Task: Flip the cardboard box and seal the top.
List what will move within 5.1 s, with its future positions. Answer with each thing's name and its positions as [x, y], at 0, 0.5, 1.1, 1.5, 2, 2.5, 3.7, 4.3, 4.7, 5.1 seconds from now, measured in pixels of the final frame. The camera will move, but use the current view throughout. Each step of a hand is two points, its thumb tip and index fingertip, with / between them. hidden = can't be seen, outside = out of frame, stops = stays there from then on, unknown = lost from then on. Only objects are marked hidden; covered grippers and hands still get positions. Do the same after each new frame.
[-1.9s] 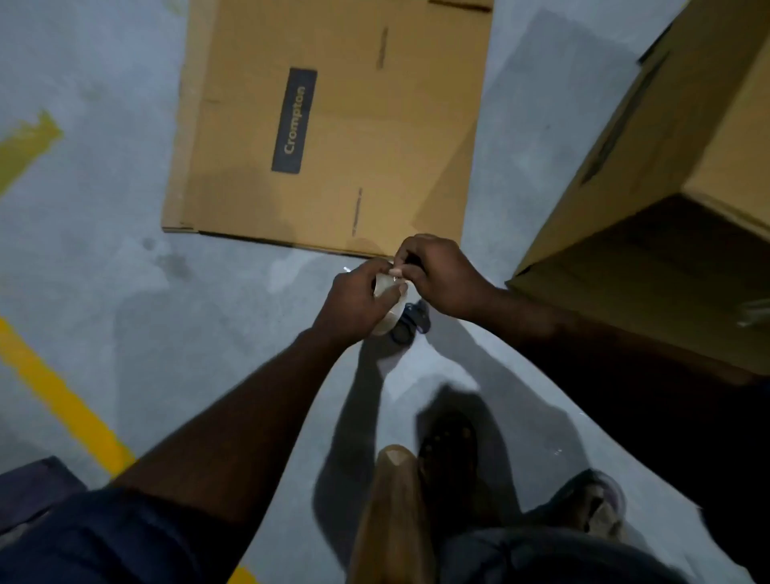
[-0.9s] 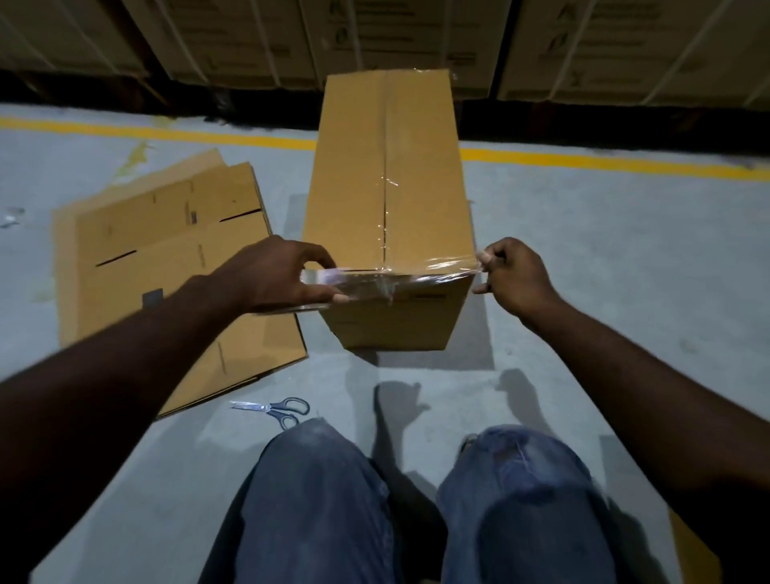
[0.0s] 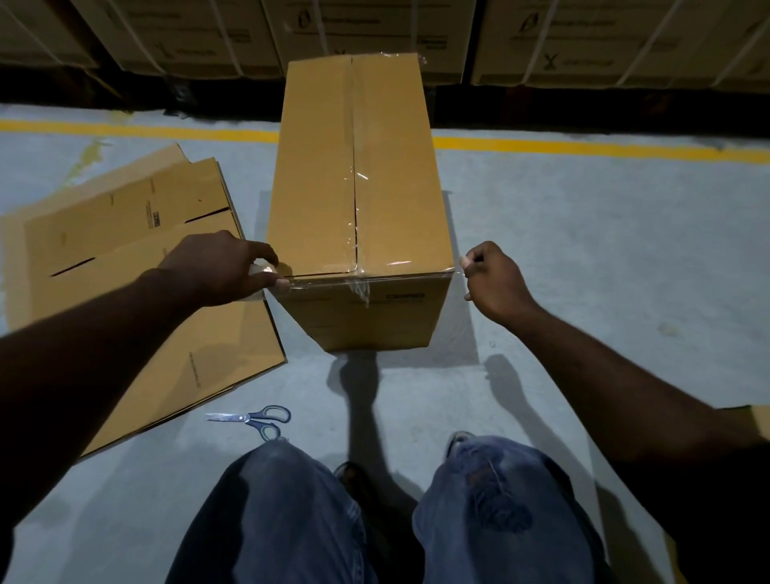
roll of clear tape: [255, 277] [259, 273] [264, 267] [259, 268] [251, 281] [205, 280] [237, 276] [237, 288] [223, 296] [222, 294]
left hand: [285, 273]/[275, 251] [281, 269]/[274, 248] [287, 268]/[277, 247] [286, 273]/[277, 249] [283, 283]/[272, 250] [232, 295]/[231, 257] [260, 284]/[262, 251] [260, 293]/[256, 269] [237, 288]/[243, 276] [236, 290]/[247, 276]
right hand: [466, 255]/[467, 264] [448, 256]/[463, 261] [448, 256]/[465, 248] [422, 271]/[421, 260] [397, 261]/[390, 240] [404, 271]/[400, 247] [346, 293]/[325, 246] [272, 286]/[265, 265] [246, 293]/[268, 272] [258, 288]/[268, 280]

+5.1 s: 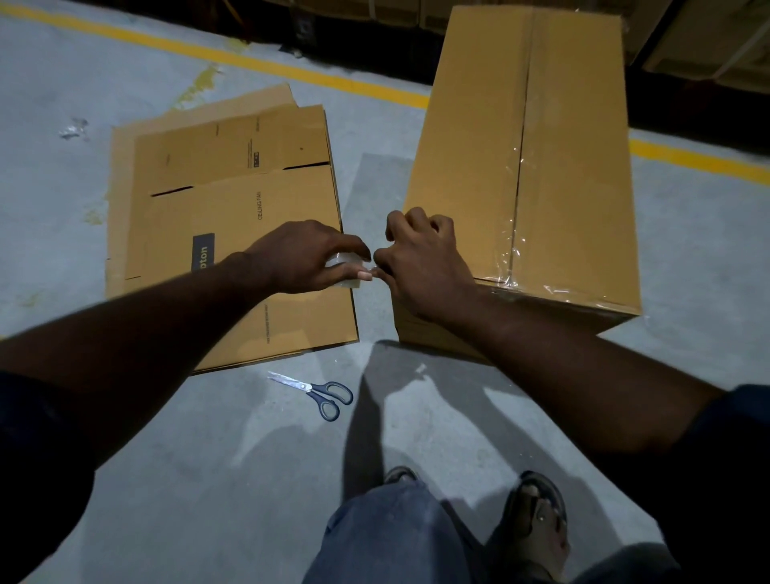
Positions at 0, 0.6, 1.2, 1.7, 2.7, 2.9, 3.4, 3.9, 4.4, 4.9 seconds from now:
roll of clear tape: [344, 267] [342, 266] [311, 263] [314, 263] [339, 261] [338, 259] [314, 267] [309, 291] [307, 298] [286, 311]
blue-handled scissors: [313, 390] [313, 390] [313, 390] [313, 390] [310, 388] [326, 381] [384, 359] [416, 351] [390, 327] [381, 340]
left hand: [367, 269]/[370, 251] [360, 267]/[370, 246] [334, 272]/[334, 261] [337, 262]/[338, 256] [351, 251]/[353, 253] [352, 251]/[353, 252] [341, 258]/[338, 262] [346, 271]/[337, 275] [340, 271]/[333, 277] [307, 290]/[305, 296]
right hand: [380, 269]/[391, 261] [383, 262]/[393, 260] [381, 268]/[394, 262] [361, 286]/[365, 249] [317, 414]/[327, 408] [342, 394]/[349, 389] [395, 401]/[401, 389] [418, 398]/[424, 399] [382, 368]/[398, 373] [377, 381]/[398, 385]

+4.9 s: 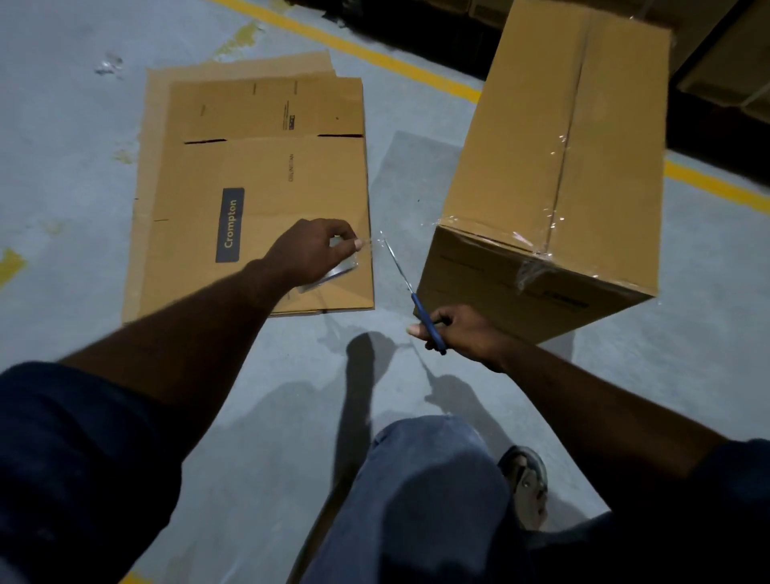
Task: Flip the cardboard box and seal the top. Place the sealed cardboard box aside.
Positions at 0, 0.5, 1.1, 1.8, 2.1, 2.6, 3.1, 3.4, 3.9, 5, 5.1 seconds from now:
taped Crompton cardboard box: [551, 178] [551, 178] [551, 178] [559, 178] [555, 183] [550, 180] [564, 177] [574, 246] [550, 275] [530, 234] [525, 244]
roll of clear tape: [330, 261] [247, 362] [267, 373] [274, 373] stops
blue-handled scissors: [415, 299] [332, 337] [318, 346] [355, 351] stops
left hand: [357, 242]/[351, 249] [265, 348]/[251, 332] [285, 359]/[265, 354] [430, 255]/[420, 230] [470, 228]/[450, 227] [487, 198]/[445, 200] [479, 161]/[460, 143] [463, 227]/[462, 179] [448, 296]/[419, 247] [378, 229]/[382, 243] [373, 242]/[377, 239]
right hand: [409, 333]/[425, 342] [350, 354]/[364, 354] [338, 370]/[341, 359] [480, 250]/[484, 222] [608, 254]/[651, 241] [638, 230]/[647, 249] [571, 264]/[563, 296] [547, 290]/[551, 315] [673, 325]/[707, 328] [759, 339]/[701, 351] [753, 345]/[706, 345]

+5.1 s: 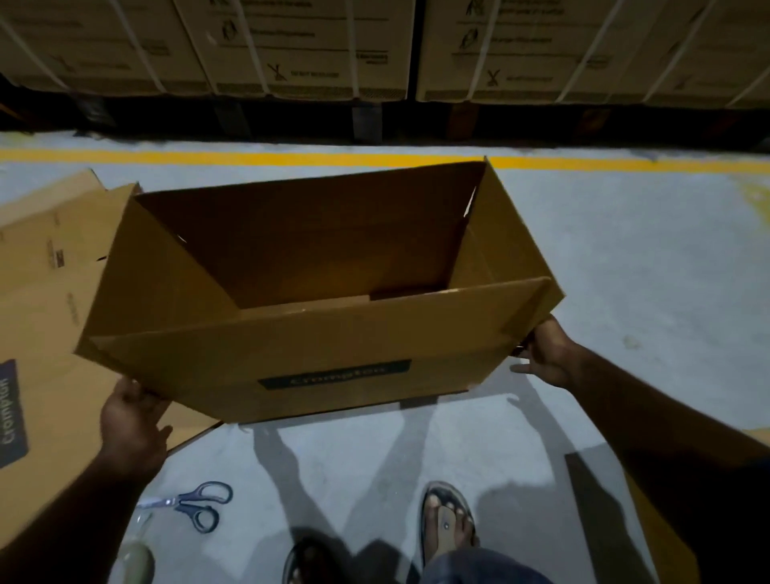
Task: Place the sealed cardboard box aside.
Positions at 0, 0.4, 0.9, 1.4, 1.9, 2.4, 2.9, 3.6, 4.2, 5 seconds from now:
taped Crompton cardboard box: [322, 295] [325, 296] [337, 302] [335, 306] [338, 300] [346, 296] [331, 304] [333, 300] [334, 295] [339, 318]
left hand: [124, 384]/[146, 370] [80, 332]/[107, 330] [136, 397]/[147, 347] [171, 353]/[150, 359] [157, 372]/[142, 366] [216, 373]/[202, 352] [211, 332]/[224, 345] [203, 293]/[209, 301] [265, 358]/[239, 315] [268, 358]/[240, 317]
right hand: [532, 302]/[509, 314] [527, 245]/[507, 260] [516, 327]/[502, 268] [502, 322]/[497, 256] [505, 305]/[508, 232] [507, 298]/[504, 221] [465, 330]/[462, 299] [427, 334]/[438, 298] [415, 314]/[427, 288] [332, 312]/[334, 266]

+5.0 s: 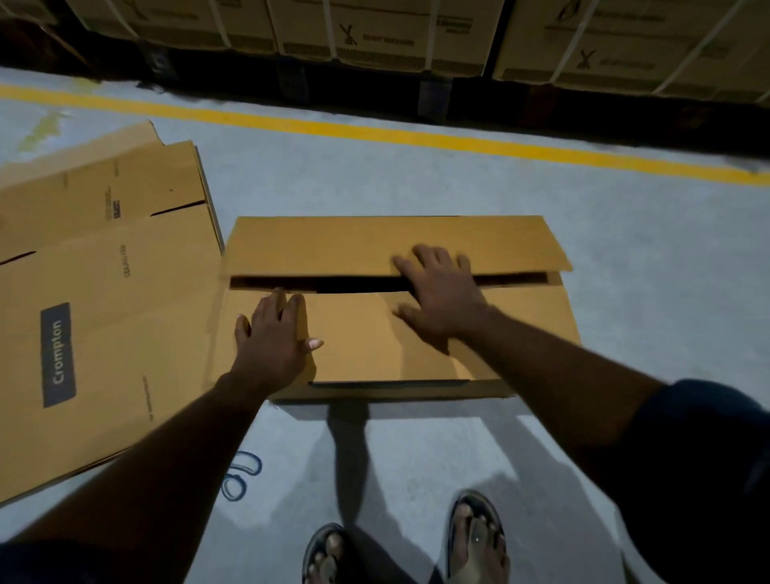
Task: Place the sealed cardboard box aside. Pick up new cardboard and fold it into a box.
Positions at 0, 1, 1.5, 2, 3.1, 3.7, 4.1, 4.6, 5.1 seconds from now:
taped Crompton cardboard box: [395, 307] [417, 291] outside hidden hidden outside stops
untaped Crompton cardboard box blank: [96, 313] [96, 313] [96, 313] [96, 313] [96, 313] [96, 313] [96, 313] [96, 313] [40, 323]
left hand: [318, 339]/[294, 293] [296, 281]/[266, 241] unknown
right hand: [393, 301]/[400, 251] [562, 277]/[609, 246] unknown

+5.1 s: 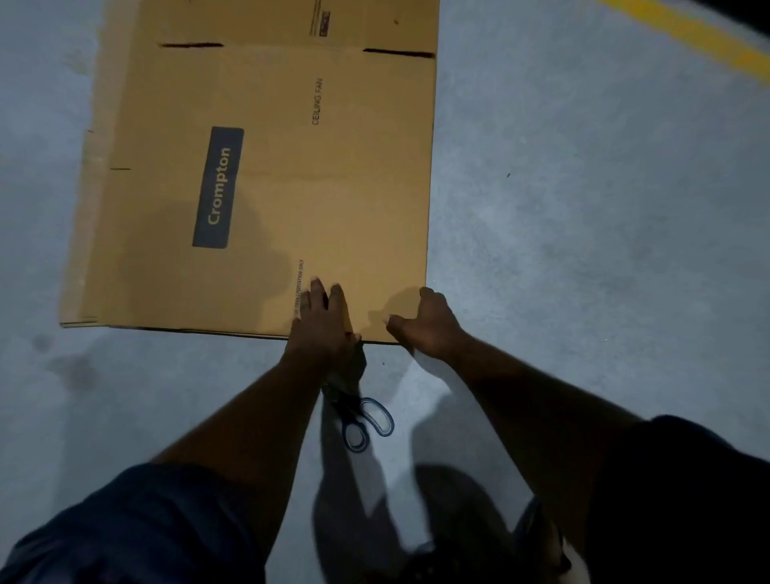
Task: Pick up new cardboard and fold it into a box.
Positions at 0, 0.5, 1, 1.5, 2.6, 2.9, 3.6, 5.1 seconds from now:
untaped Crompton cardboard box blank: [265, 163] [266, 155] [314, 134] [337, 178] hidden hidden hidden hidden
left hand: [362, 336]/[331, 281] [387, 349]/[361, 274] [416, 306]/[395, 236] [465, 358]/[445, 296] outside unknown
right hand: [378, 316]/[413, 301] [402, 282]/[415, 285] [494, 219]/[505, 207] [466, 299]/[469, 290] outside unknown

